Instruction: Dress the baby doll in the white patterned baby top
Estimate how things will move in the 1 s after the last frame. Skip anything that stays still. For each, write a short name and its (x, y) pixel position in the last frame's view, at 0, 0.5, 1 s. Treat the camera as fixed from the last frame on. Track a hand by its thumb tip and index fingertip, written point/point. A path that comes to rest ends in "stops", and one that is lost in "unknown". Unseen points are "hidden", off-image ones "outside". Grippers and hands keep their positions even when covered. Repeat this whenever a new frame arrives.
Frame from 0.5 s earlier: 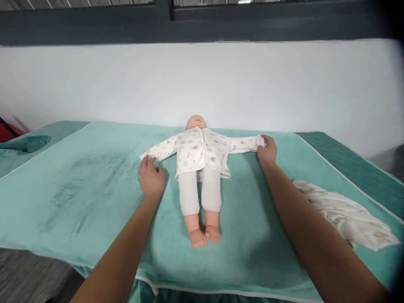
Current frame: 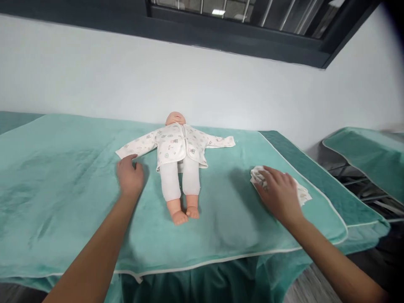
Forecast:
white patterned baby pants: (279, 184) (278, 182) (261, 236)
left hand: (137, 165)/(138, 155) (174, 193)/(178, 185) (242, 217)/(232, 185)
right hand: (252, 182)/(249, 172) (274, 196)/(268, 186) (267, 162)/(246, 150)

